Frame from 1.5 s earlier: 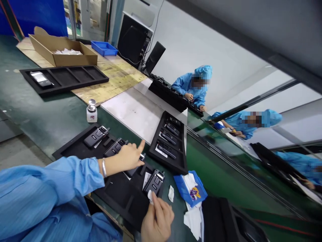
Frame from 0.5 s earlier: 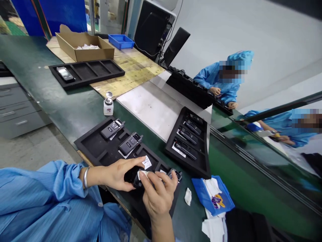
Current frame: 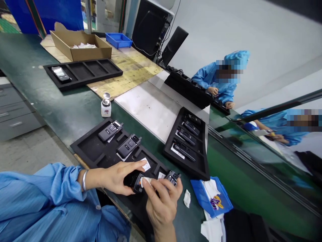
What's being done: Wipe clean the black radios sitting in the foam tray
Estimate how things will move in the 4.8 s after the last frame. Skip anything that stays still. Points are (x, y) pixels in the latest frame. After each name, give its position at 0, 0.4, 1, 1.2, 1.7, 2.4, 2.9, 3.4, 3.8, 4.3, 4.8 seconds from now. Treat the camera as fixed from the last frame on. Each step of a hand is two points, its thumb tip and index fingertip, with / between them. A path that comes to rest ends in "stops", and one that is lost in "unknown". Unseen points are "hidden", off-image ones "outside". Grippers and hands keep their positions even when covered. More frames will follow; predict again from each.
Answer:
black radio: (134, 181) (135, 178) (135, 179) (135, 179) (136, 181) (136, 184) (135, 181) (136, 180) (147, 161) stops
black radio: (171, 179) (171, 179) (171, 179) (171, 179) (171, 179) (171, 179) (171, 179) (171, 179) (171, 179) (173, 185) (177, 193)
small white wipe: (145, 182) (144, 172) (154, 169) (159, 176) (158, 181) (146, 184) (160, 186) (163, 195) (186, 219) (183, 206) (183, 212)
left hand: (134, 189)/(144, 160) (134, 189)/(145, 161) (134, 188)/(145, 160) (134, 188)/(144, 161) (133, 189)/(145, 163) (134, 190)/(147, 168) (133, 189)/(144, 165) (134, 189)/(145, 164) (157, 161)/(159, 143) unknown
right hand: (152, 181)/(144, 177) (152, 179)/(143, 176) (159, 175)/(151, 171) (165, 179)/(159, 175) (162, 184)/(156, 181) (153, 191)/(144, 185) (167, 191)/(159, 187) (168, 201)/(163, 195) (194, 234)/(189, 220) (181, 212)/(186, 207) (187, 224)/(185, 213)

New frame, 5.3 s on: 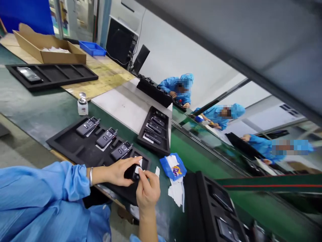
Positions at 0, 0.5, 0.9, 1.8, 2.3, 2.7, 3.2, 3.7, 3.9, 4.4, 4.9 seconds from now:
black radio: (132, 172) (135, 174) (134, 174) (134, 170) (134, 169) (135, 169) (146, 159) (142, 160) (141, 161) (139, 159) (138, 159)
small white wipe: (138, 170) (143, 170) (141, 169) (141, 164) (155, 181) (154, 183) (155, 183) (155, 183) (159, 181) (143, 153) (144, 153)
left hand: (132, 180)/(140, 157) (134, 179)/(144, 157) (134, 180)/(145, 159) (133, 178)/(144, 157) (135, 176)/(143, 155) (135, 176)/(144, 155) (148, 161)/(149, 142) (132, 180)/(140, 169) (129, 186)/(138, 175) (129, 185)/(135, 175) (130, 184)/(134, 175)
right hand: (144, 178)/(140, 170) (148, 173)/(142, 169) (149, 171)/(142, 167) (148, 168)/(141, 165) (157, 184)/(157, 180) (156, 185)/(156, 181) (157, 186)/(157, 182) (156, 186)/(157, 182) (160, 183)/(161, 179) (146, 153)/(145, 154) (147, 152)/(145, 155)

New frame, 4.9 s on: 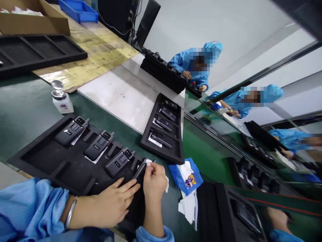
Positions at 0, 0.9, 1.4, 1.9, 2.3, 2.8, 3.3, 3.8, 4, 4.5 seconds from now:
small white wipe: (148, 163) (159, 169) (124, 150) (130, 160) (128, 157) (127, 155) (128, 158) (128, 151) (132, 157) (129, 150)
left hand: (130, 212)/(135, 196) (129, 212)/(135, 198) (109, 200)/(119, 183) (110, 201)/(119, 184) (109, 200)/(121, 183) (109, 198)/(121, 182) stops
right hand: (151, 164)/(149, 165) (163, 168)/(161, 171) (131, 152)/(125, 150) (138, 159)/(130, 160) (135, 157)/(127, 159) (134, 154)/(128, 157) (133, 159)/(130, 158) (132, 155)/(130, 156) (134, 155)/(132, 157) (132, 153)/(130, 154)

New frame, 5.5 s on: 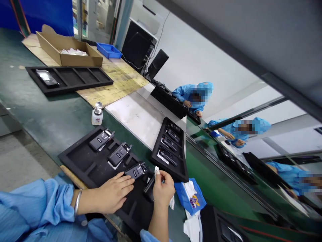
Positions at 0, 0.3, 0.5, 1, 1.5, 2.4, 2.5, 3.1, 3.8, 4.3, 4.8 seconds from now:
small white wipe: (157, 171) (128, 150) (124, 146) (128, 145) (132, 147) (113, 136) (106, 132) (98, 140) (118, 154) (137, 170) (155, 187)
left hand: (123, 197)/(134, 187) (107, 183)/(117, 168) (108, 185)/(117, 169) (105, 184)/(118, 167) (105, 185)/(118, 167) (93, 165)/(101, 151) (94, 164)/(101, 151) (93, 164)/(99, 151) (102, 177)/(111, 166) (114, 202)/(126, 185) (117, 200)/(128, 185)
right hand: (159, 173)/(158, 173) (133, 151)/(130, 152) (127, 145)/(125, 146) (131, 145)/(130, 146) (132, 150)/(132, 150) (114, 136)/(114, 136) (109, 133)/(108, 134) (101, 140)/(98, 140) (121, 158)/(118, 157) (140, 175)/(137, 175) (158, 191)/(155, 189)

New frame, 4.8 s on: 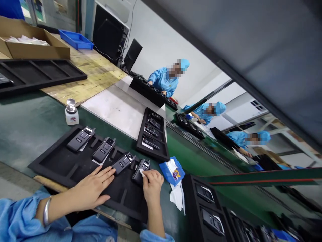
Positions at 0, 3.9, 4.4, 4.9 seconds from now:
black radio: (80, 139) (78, 146) (75, 149) (72, 152)
left hand: (107, 194)/(117, 178) (70, 143)/(77, 149) (66, 147)/(77, 150) (78, 177)/(82, 161)

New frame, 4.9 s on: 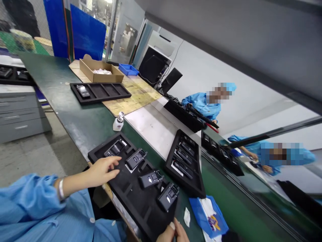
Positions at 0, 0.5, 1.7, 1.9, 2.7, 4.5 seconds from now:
black radio: (135, 159) (136, 159) (130, 168) stops
black radio: (150, 179) (150, 179) (152, 180) (154, 178) (147, 185) (150, 185)
black radio: (168, 197) (168, 197) (168, 197) (168, 197) (168, 197) (161, 220)
left hand: (118, 172)/(121, 161) (137, 164)/(135, 154) (149, 197)/(152, 174) (158, 195)/(158, 172) (146, 178)/(150, 185) (157, 233)/(164, 196)
right hand: (173, 224)/(173, 220) (173, 224)/(174, 217) (169, 222)/(170, 216) (171, 225)/(171, 218) (170, 222)/(169, 215) outside/(168, 212)

